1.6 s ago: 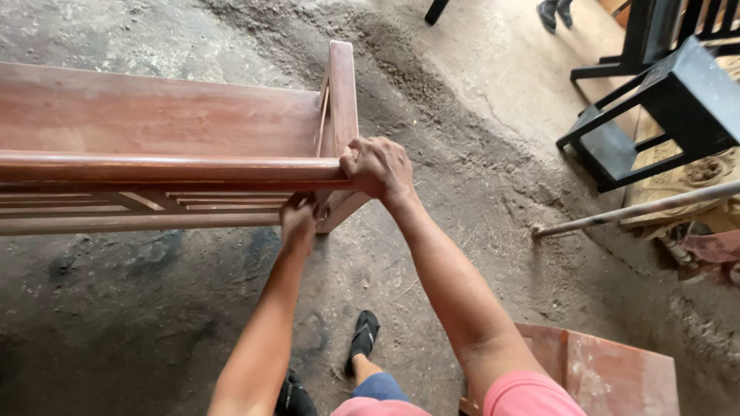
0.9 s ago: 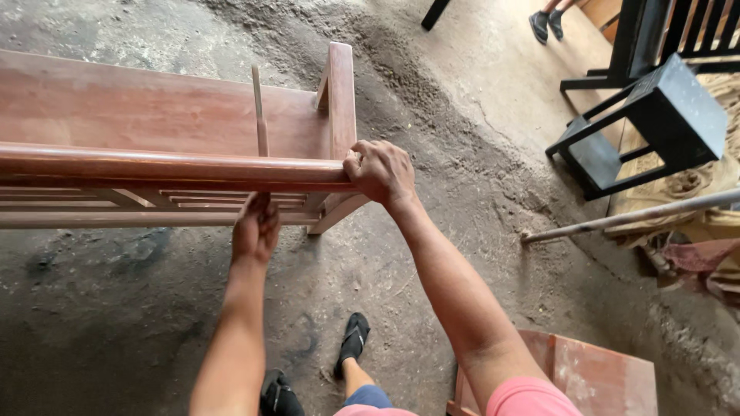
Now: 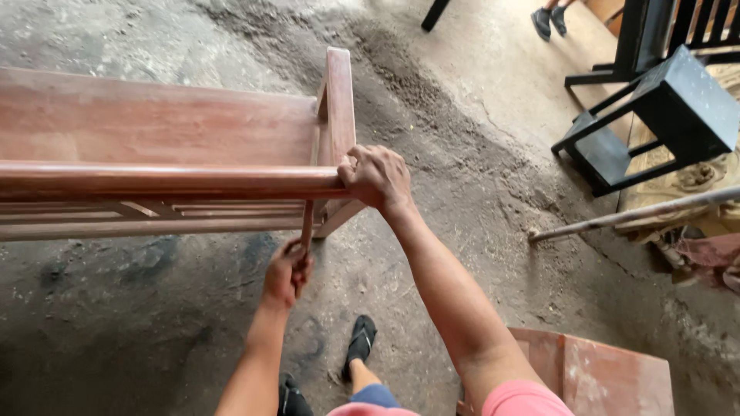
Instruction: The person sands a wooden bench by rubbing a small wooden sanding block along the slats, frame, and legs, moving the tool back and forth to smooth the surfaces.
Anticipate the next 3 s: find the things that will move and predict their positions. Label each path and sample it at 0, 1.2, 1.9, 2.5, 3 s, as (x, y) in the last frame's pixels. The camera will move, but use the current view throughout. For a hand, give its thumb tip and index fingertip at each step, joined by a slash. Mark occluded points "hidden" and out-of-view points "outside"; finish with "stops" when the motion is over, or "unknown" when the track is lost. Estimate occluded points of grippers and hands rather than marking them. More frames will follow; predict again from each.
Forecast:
thin wooden sanding stick: (308, 216) (266, 286) (216, 273) (236, 319) (285, 312)
left hand: (302, 245)/(308, 237) (265, 342)/(279, 339) (217, 289)/(231, 279) (248, 333)/(248, 326) (284, 300)/(278, 287)
right hand: (348, 164)/(352, 157) (276, 313)/(255, 318) (243, 330)/(247, 341) (274, 349)/(272, 351) (312, 365)/(314, 337)

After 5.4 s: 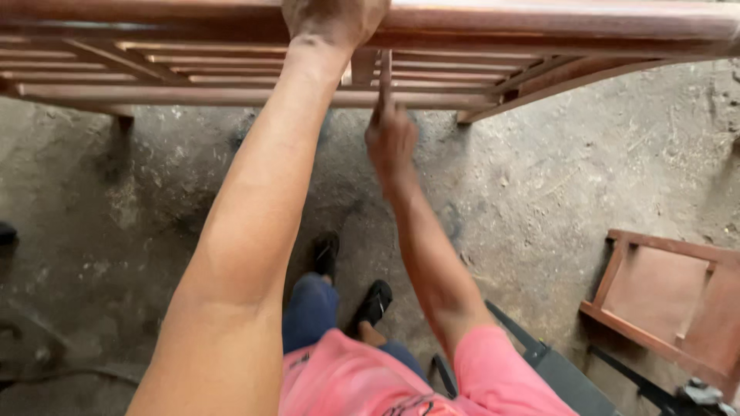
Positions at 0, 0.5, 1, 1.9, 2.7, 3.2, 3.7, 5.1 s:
thin wooden sanding stick: (385, 98) (391, 119) (444, 88) (520, 123) (554, 103) (553, 134) (567, 106) (536, 121)
right hand: (381, 110)/(388, 79) (393, 119)/(395, 90) (431, 88)/(438, 69) (530, 130)/(541, 105) (542, 114)/(555, 88) (548, 138)/(562, 114) (555, 111)/(569, 86) (545, 115)/(559, 87)

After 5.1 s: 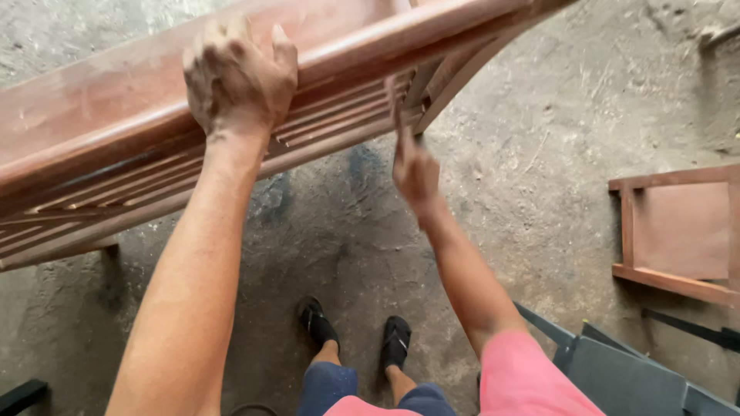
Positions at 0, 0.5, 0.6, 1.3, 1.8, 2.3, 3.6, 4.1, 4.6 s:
thin wooden sanding stick: (400, 127) (406, 123) (420, 90) (419, 135) (441, 155) (433, 148) (427, 202) (438, 154) (432, 157)
left hand: (268, 32)/(247, 46) (276, 33)/(256, 47) (275, 32)/(256, 45) (284, 27)/(244, 39) (403, 20)/(375, 56) (471, 72)/(424, 29) (388, 297)/(381, 279) (368, 153)/(365, 142) (372, 149)/(351, 132)
right hand: (406, 118)/(404, 89) (401, 123)/(400, 105) (408, 103)/(406, 92) (416, 156)/(419, 150) (442, 180)/(445, 162) (435, 156)/(431, 134) (427, 221)/(429, 209) (438, 159)/(435, 144) (435, 163)/(435, 150)

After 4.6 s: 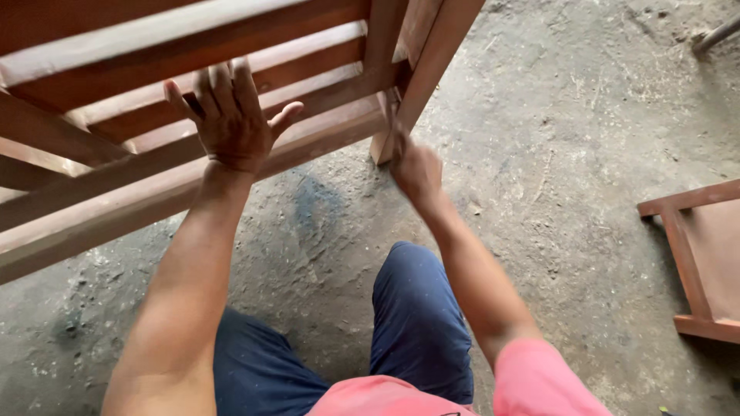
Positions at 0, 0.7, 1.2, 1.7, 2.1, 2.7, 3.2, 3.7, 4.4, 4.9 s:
thin wooden sanding stick: (397, 133) (404, 119) (373, 158) (402, 110) (398, 155) (362, 94) (387, 146) (363, 96) (370, 99) (395, 134)
left hand: (290, 106)/(240, 63) (293, 114)/(240, 71) (294, 110)/(239, 61) (294, 105)/(240, 59) (293, 106)/(232, 53) (256, 95)/(235, 49) (253, 93)/(235, 49) (251, 97)/(234, 49) (252, 99)/(238, 52) (257, 97)/(235, 48)
right hand: (402, 142)/(401, 120) (402, 136)/(402, 123) (384, 158)/(381, 143) (398, 120)/(400, 102) (392, 155)/(393, 148) (355, 93)/(356, 81) (372, 120)/(366, 92) (355, 96)/(353, 79) (369, 103)/(382, 96) (387, 121)/(395, 122)

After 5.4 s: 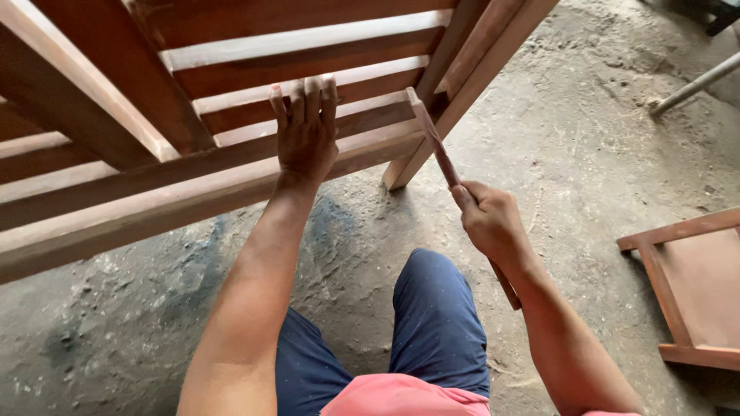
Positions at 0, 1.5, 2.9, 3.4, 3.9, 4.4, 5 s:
thin wooden sanding stick: (460, 194) (452, 131) (514, 106) (490, 48) (439, 112) (453, 83) (407, 151)
left hand: (329, 123)/(326, 78) (338, 128)/(334, 81) (337, 120)/(342, 81) (342, 116)/(343, 73) (437, 95)/(444, 74) (458, 70)/(455, 60) (414, 152)/(401, 115)
right hand: (457, 188)/(452, 194) (449, 117)/(449, 137) (492, 77)/(505, 94) (480, 45)/(497, 67) (436, 117)/(447, 92) outside outside

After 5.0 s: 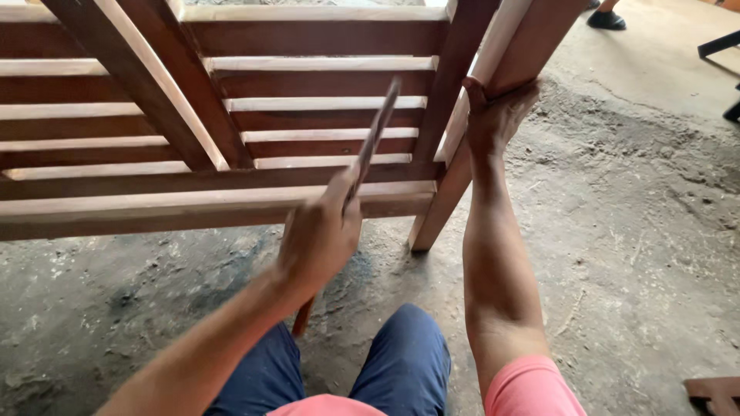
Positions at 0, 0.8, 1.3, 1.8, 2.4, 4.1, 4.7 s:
thin wooden sanding stick: (349, 202) (397, 100) (281, 132) (289, 117) (205, 119) (260, 192) (233, 175)
left hand: (353, 203)/(350, 174) (378, 80)/(373, 87) (268, 107)/(279, 102) unknown
right hand: (463, 82)/(541, 81) (461, 86)/(518, 80) (324, 110)/(320, 113) (271, 85)/(285, 67) (182, 86)/(193, 85) (244, 164)/(245, 173) (215, 142)/(218, 165)

